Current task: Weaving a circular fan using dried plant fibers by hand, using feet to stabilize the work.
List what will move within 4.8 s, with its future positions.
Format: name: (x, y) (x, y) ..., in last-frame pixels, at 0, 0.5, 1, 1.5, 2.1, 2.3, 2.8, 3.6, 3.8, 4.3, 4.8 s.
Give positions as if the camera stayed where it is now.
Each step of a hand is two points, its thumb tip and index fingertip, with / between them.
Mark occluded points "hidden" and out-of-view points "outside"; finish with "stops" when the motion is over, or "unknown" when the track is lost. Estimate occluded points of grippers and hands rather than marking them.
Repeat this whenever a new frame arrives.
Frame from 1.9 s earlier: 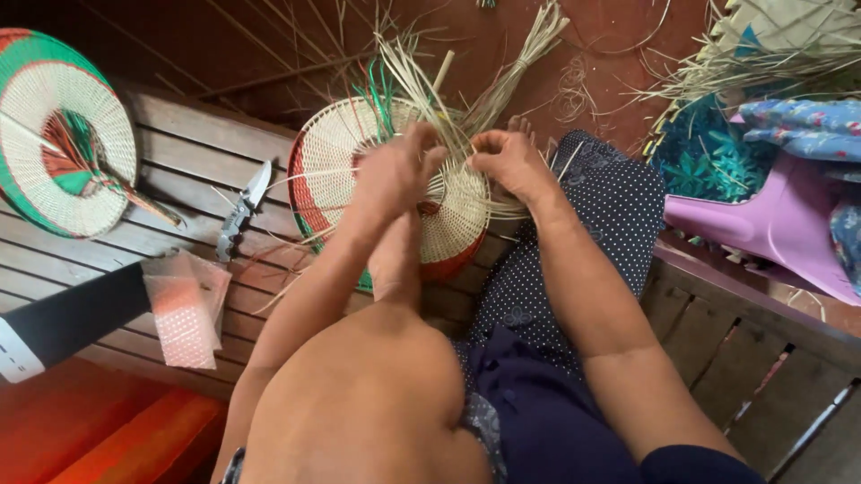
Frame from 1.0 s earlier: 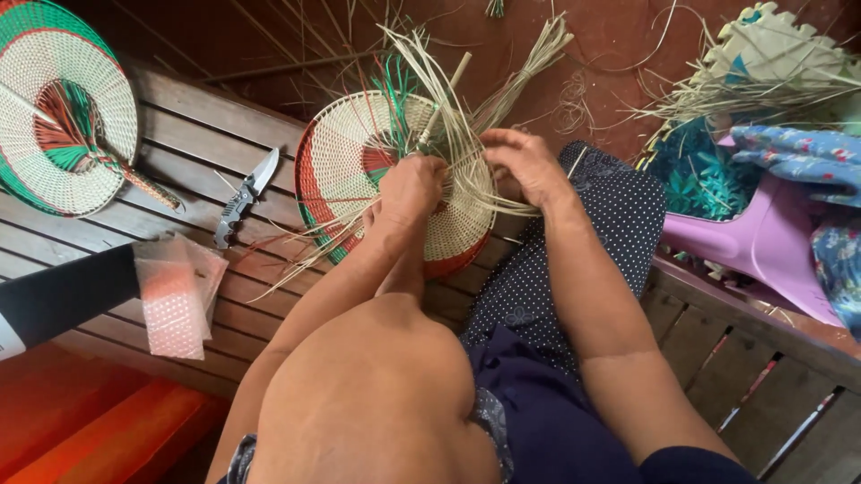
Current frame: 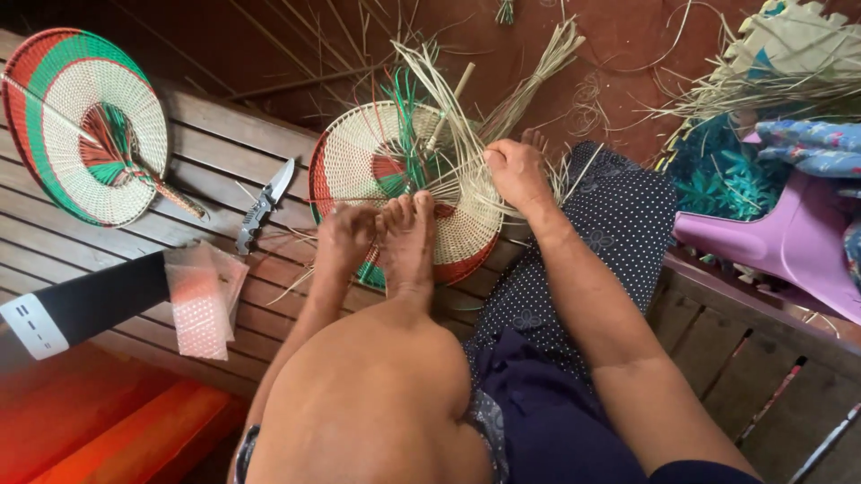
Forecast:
pale fiber strands of the unfinished woven fan: (465, 140) (462, 141) (457, 140) (455, 125) (451, 123) (451, 124) (460, 123) (458, 121) (446, 114) (458, 121) (450, 121)
left hand: (371, 220)/(378, 213) (375, 246)/(377, 243) (428, 180)/(429, 173) (452, 172)/(455, 172) (454, 174)/(450, 165) (453, 172)/(450, 166) (461, 176)/(456, 167) (463, 175)/(461, 165) (460, 170)/(456, 164) (464, 169)/(459, 169) (469, 165)/(460, 162)
right hand: (485, 158)/(481, 155) (482, 161)/(480, 155) (490, 188)/(487, 153) (427, 39)/(443, 66) (468, 178)/(473, 171) (458, 178)/(472, 174) (455, 184)/(465, 176) (471, 175)/(484, 167) (455, 147)/(468, 146) (471, 180)/(479, 171) (479, 172)/(483, 168)

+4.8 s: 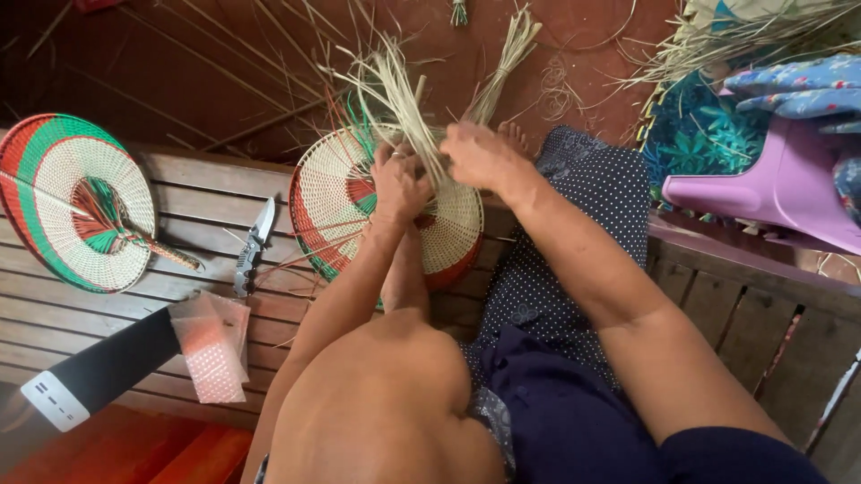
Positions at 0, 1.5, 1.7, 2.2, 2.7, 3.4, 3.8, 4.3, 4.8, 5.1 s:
left hand: (440, 168)/(432, 166) (430, 170)/(428, 165) (419, 162)/(410, 161) (441, 169)/(430, 168) (435, 166)/(425, 166) (425, 159)/(432, 154) (445, 164)/(432, 165) (442, 158)/(430, 159) (438, 161)/(436, 169) (438, 167)/(432, 169)
right hand: (453, 172)/(457, 167) (445, 170)/(453, 165) (447, 175)/(450, 166) (437, 154)/(445, 149) (442, 166)/(451, 161) (451, 160)/(453, 160) (428, 143)/(461, 135) (443, 156)/(454, 164) (449, 188)/(456, 182) (449, 171)/(447, 160)

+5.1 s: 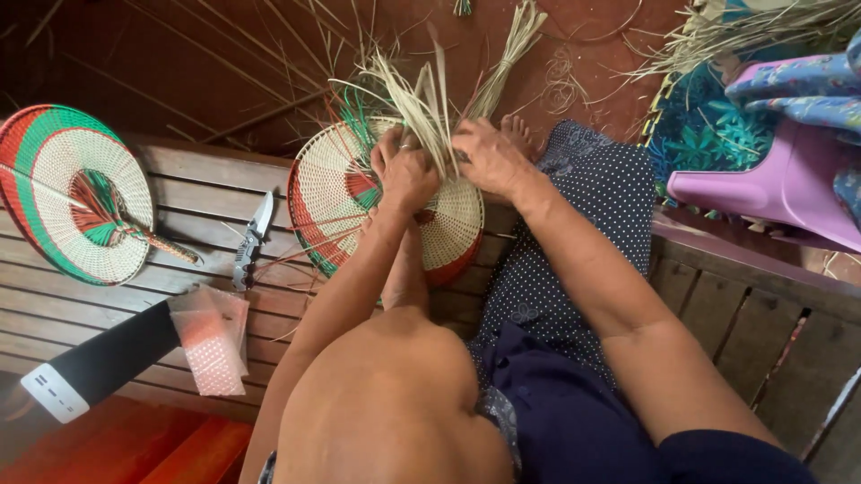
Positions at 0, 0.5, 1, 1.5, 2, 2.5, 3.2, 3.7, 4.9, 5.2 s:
right hand: (451, 168)/(449, 157) (444, 171)/(454, 162) (452, 173)/(455, 161) (445, 157)/(453, 149) (442, 159)/(454, 154) (450, 172)/(447, 158) (438, 149)/(450, 147) (443, 143)/(445, 135) (451, 182)/(457, 166) (453, 160)/(453, 152)

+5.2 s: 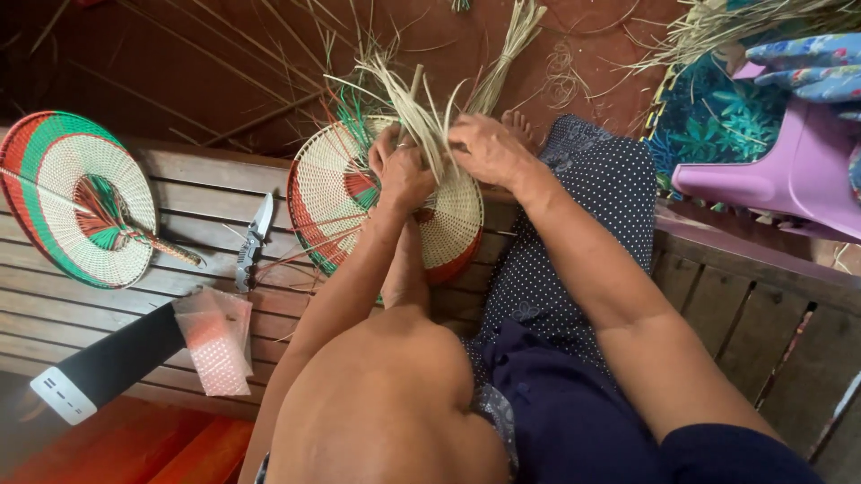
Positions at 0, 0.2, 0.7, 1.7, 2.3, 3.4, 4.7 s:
left hand: (449, 156)/(438, 159) (445, 149)/(431, 160) (433, 156)/(429, 163) (438, 152)/(423, 160) (443, 161)/(437, 163) (428, 154)/(423, 155) (316, 74)/(249, 53)
right hand: (452, 159)/(451, 152) (436, 144)/(447, 146) (444, 151)/(455, 151) (446, 146)/(449, 150) (435, 135)/(443, 140) (415, 190)/(436, 161) (490, 161)/(515, 115)

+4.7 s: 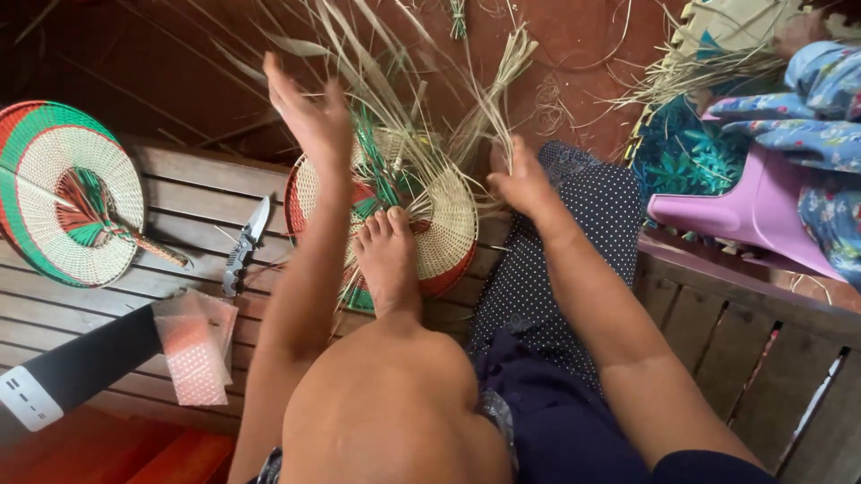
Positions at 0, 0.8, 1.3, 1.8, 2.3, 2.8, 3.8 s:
pale fiber strands of the unfinished woven fan: (422, 145) (430, 156) (431, 163) (439, 169) stops
left hand: (328, 82)/(265, 56) (480, 241)/(482, 207) (480, 257)/(485, 230) (451, 152)/(444, 154) (460, 141)/(442, 160) (449, 153)/(429, 167) (474, 130)/(439, 154)
right hand: (488, 176)/(513, 135) (484, 66)/(480, 68) (436, 150)/(440, 144) (471, 147)/(466, 151) (466, 165)/(454, 168) (452, 158)/(446, 150) (450, 142)/(459, 150)

